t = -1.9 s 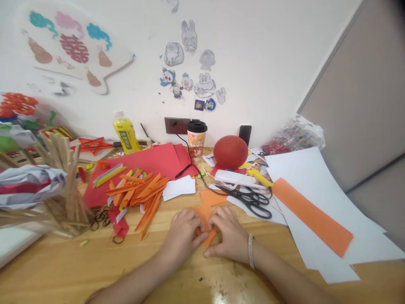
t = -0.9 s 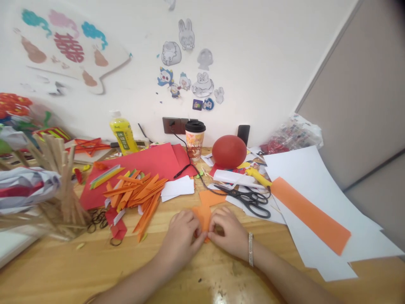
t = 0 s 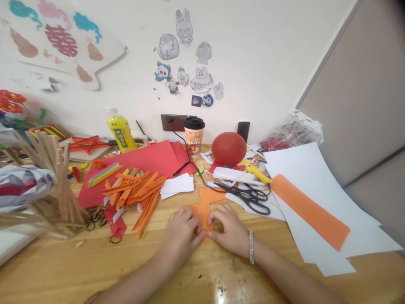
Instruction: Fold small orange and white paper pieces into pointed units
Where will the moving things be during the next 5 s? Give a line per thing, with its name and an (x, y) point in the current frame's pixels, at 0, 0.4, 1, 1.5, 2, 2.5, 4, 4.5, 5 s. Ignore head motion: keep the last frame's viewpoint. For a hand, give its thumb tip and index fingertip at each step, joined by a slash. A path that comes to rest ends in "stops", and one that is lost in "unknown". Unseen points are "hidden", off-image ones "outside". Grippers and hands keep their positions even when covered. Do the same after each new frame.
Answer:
small orange paper piece: (204, 220) (204, 221) (206, 219) (212, 238) (205, 228) (205, 228) stops
left hand: (203, 230)/(198, 235) (202, 231)/(198, 233) (188, 218)/(196, 208) (191, 255)/(209, 263) (198, 239)/(205, 240) (204, 238)/(204, 246) (202, 234)/(200, 236) (202, 234)/(199, 232) (193, 225)/(202, 222)
right hand: (209, 232)/(211, 227) (208, 235)/(210, 223) (215, 239)/(210, 223) (226, 215)/(219, 207) (216, 242)/(211, 240) (210, 241)/(213, 239) (206, 244)/(210, 232) (206, 244)/(209, 225) (217, 234)/(214, 216)

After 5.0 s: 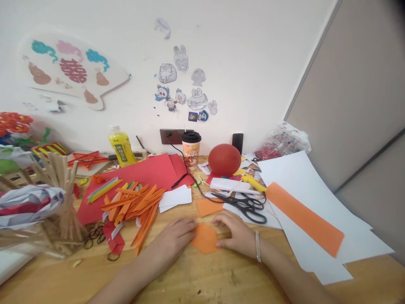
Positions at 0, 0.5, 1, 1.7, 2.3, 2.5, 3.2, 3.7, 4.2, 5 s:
small orange paper piece: (204, 237) (201, 236) (201, 231) (201, 229) (198, 230) (192, 239) (200, 236) (200, 232) stops
left hand: (191, 237)/(200, 235) (194, 245)/(192, 245) (191, 235)/(190, 244) (192, 236)/(196, 238) (184, 241)/(184, 238) (189, 244)/(190, 226) (185, 237)/(193, 231) (192, 236)/(192, 242) (188, 234)/(190, 237) (193, 237)/(195, 240)
right hand: (216, 247)/(213, 228) (207, 245)/(212, 241) (207, 241)/(212, 240) (209, 235)/(213, 235) (211, 246)/(207, 242) (198, 290)/(188, 268) (208, 241)/(208, 240) (212, 234)/(212, 239) (212, 232)/(214, 233) (207, 231)/(205, 230)

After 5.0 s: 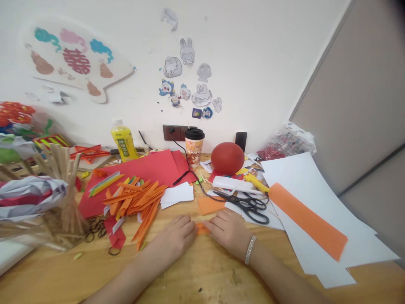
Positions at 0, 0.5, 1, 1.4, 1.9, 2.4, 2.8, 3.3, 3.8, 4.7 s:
small orange paper piece: (201, 228) (202, 229) (201, 234) (201, 232) (202, 235) (202, 234) (206, 233) (198, 234) (198, 239) (155, 194)
small orange paper piece: (211, 204) (211, 204) (211, 204) (211, 204) (211, 204) (211, 204) (211, 204) (211, 204) (211, 204) (205, 219)
left hand: (194, 235)/(196, 237) (190, 227)/(193, 235) (191, 239)/(190, 245) (193, 228)/(189, 237) (197, 239)/(196, 243) (195, 228)/(190, 235) (201, 271)/(204, 235) (182, 247)/(187, 238) (183, 241)/(189, 244) (165, 208)/(165, 200)
right hand: (208, 229)/(206, 228) (211, 223)/(209, 227) (207, 234)/(210, 238) (209, 231)/(215, 234) (206, 238)/(206, 239) (209, 230)/(214, 234) (213, 228)/(216, 227) (214, 231)/(216, 230) (209, 238)/(210, 239) (209, 231)/(202, 228)

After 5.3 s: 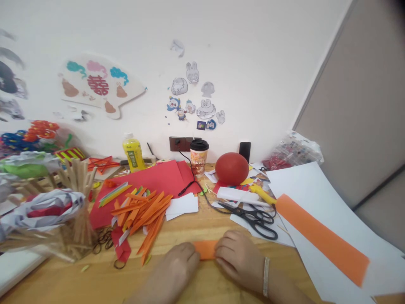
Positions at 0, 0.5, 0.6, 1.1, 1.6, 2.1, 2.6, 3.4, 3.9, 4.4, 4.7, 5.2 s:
small orange paper piece: (206, 249) (209, 247) (208, 248) (207, 247) (209, 247) (214, 246) (209, 248) (213, 254) (202, 252) (204, 253) (205, 254) (205, 250)
left hand: (187, 257)/(196, 266) (209, 286)/(216, 268) (208, 283)/(216, 265) (210, 284)/(218, 259) (207, 284)/(218, 257) (198, 275)/(210, 256) (193, 248)/(198, 239) (206, 257)/(208, 254) (200, 259)/(207, 259) (196, 268)/(199, 276) (201, 275)/(202, 280) (202, 261)/(201, 269)
right hand: (216, 256)/(214, 262) (219, 242)/(216, 247) (219, 241)/(216, 246) (219, 241)/(216, 243) (216, 245)/(215, 240) (228, 250)/(225, 234) (222, 256)/(222, 246) (216, 263)/(210, 254) (216, 260)/(207, 264) (216, 271)/(211, 270) (212, 275)/(214, 277) (209, 267)/(214, 262)

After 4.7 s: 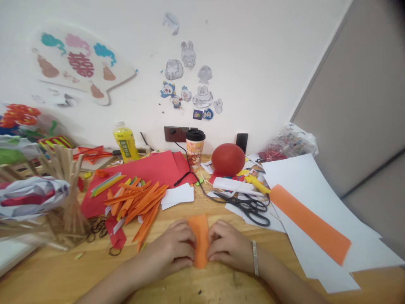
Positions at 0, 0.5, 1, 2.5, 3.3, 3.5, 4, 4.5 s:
small orange paper piece: (199, 241) (199, 236) (199, 239) (198, 230) (199, 231) (199, 231) (200, 228) (201, 251)
left hand: (196, 259)/(197, 264) (196, 247)/(196, 254) (196, 254)/(196, 264) (201, 247)/(197, 250) (200, 249)/(198, 249) (199, 248)/(193, 240) (183, 234)/(195, 232) (187, 253)/(199, 262)
right hand: (206, 259)/(208, 260) (204, 252)/(209, 247) (206, 257)/(209, 254) (204, 246)/(207, 243) (203, 253)/(206, 235) (203, 254)/(205, 234) (215, 241)/(211, 223) (221, 229)/(214, 223)

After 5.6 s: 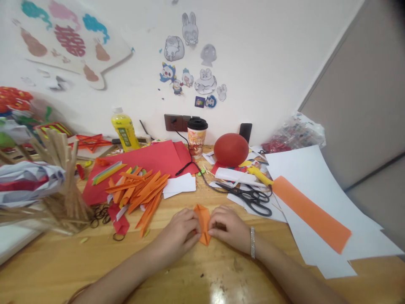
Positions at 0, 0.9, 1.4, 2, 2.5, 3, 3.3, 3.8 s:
small orange paper piece: (203, 224) (203, 221) (204, 223) (204, 222) (208, 217) (206, 213) stops
left hand: (200, 231)/(199, 238) (200, 230)/(197, 235) (200, 231)/(198, 235) (201, 229)/(197, 234) (190, 222)/(200, 217) (187, 221)/(205, 210) (193, 221)/(201, 221) (194, 218)/(198, 222)
right hand: (208, 232)/(212, 233) (206, 237)/(210, 230) (208, 233)/(209, 227) (208, 231)/(210, 221) (216, 216)/(220, 220) (208, 238)/(211, 229) (213, 220)/(215, 220) (213, 218)/(214, 216)

